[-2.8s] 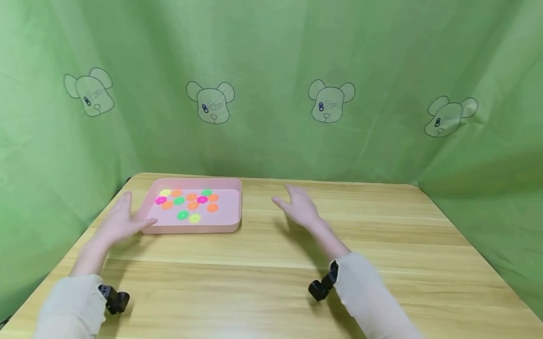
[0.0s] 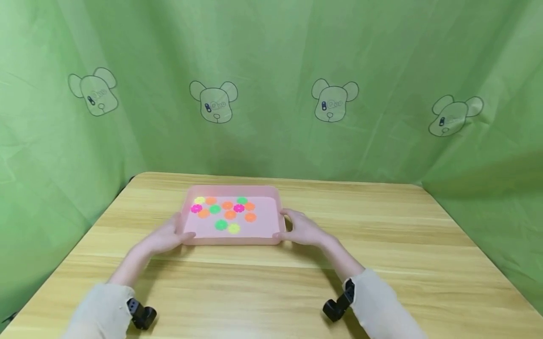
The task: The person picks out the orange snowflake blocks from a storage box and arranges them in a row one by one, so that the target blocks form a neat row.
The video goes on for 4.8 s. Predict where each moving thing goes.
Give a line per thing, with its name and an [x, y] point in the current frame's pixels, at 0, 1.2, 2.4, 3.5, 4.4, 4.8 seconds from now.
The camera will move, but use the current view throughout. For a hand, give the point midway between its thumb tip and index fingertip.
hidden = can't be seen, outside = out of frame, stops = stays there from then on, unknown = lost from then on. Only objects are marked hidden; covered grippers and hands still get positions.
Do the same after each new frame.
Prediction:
pink plastic tray: [232, 215] [279, 236] [289, 244] stops
orange snowflake block: [249, 206] [249, 206] [249, 206] [249, 206] [303, 234] [303, 233]
left hand: [204, 219] [250, 240] [259, 230] [252, 242] unknown
right hand: [291, 221] [344, 249] [354, 221] [317, 223] [316, 233] [317, 232]

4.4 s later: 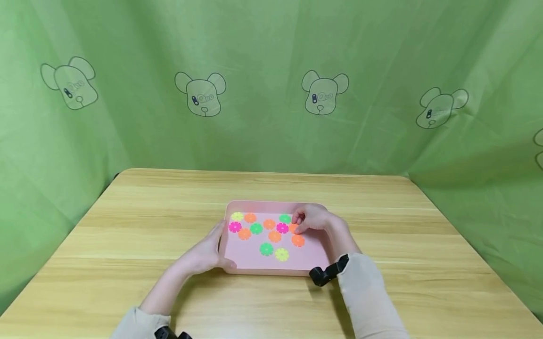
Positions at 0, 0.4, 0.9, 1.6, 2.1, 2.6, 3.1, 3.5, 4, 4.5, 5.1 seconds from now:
orange snowflake block: [294, 228] [295, 228] [297, 225] [304, 211] [328, 209] [351, 216] [351, 231] [351, 235] stops
right hand: [308, 226] [308, 226] [311, 222] [319, 209] [342, 206] [365, 215] [364, 226] [363, 230] [363, 231] [364, 230] [365, 216]

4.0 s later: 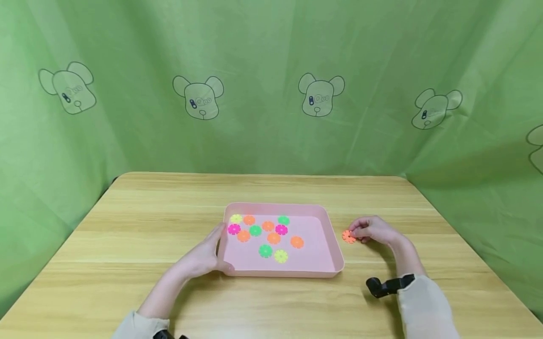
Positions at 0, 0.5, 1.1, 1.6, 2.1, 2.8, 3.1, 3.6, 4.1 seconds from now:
right hand: [361, 232] [363, 230] [363, 216] [341, 202] [311, 198] [285, 211] [282, 222] [280, 226] [280, 229]

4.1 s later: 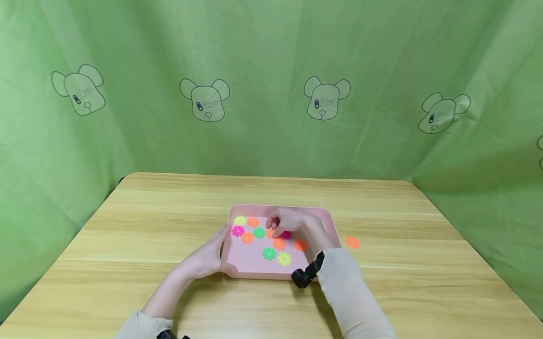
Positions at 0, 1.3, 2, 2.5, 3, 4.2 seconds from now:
orange snowflake block: [271, 233] [273, 227] [285, 217] [310, 211] [339, 216] [369, 244]
right hand: [284, 231] [285, 225] [299, 214] [323, 209] [352, 212] [380, 237]

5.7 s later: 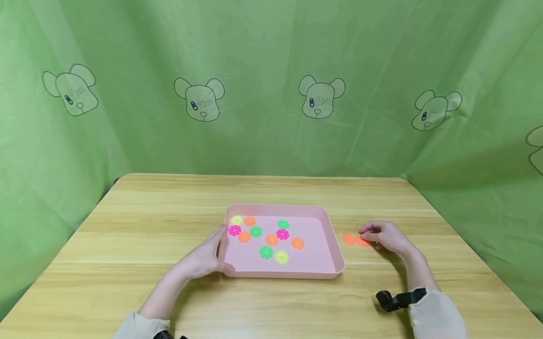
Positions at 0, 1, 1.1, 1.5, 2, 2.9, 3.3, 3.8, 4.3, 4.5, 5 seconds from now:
right hand: [372, 232] [335, 201] [327, 201] [298, 200] [275, 209] [262, 219] [264, 223] [265, 226] [266, 229] [266, 228] [266, 222]

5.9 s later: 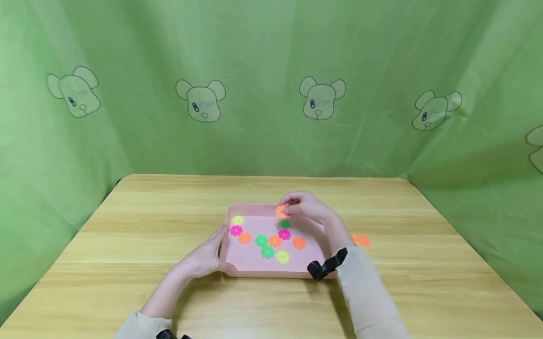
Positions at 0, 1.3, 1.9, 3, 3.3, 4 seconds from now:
orange snowflake block: [282, 212] [363, 219] [380, 232] [378, 240] stops
right hand: [294, 208] [376, 215] [392, 228] [387, 231] [389, 230] [373, 211]

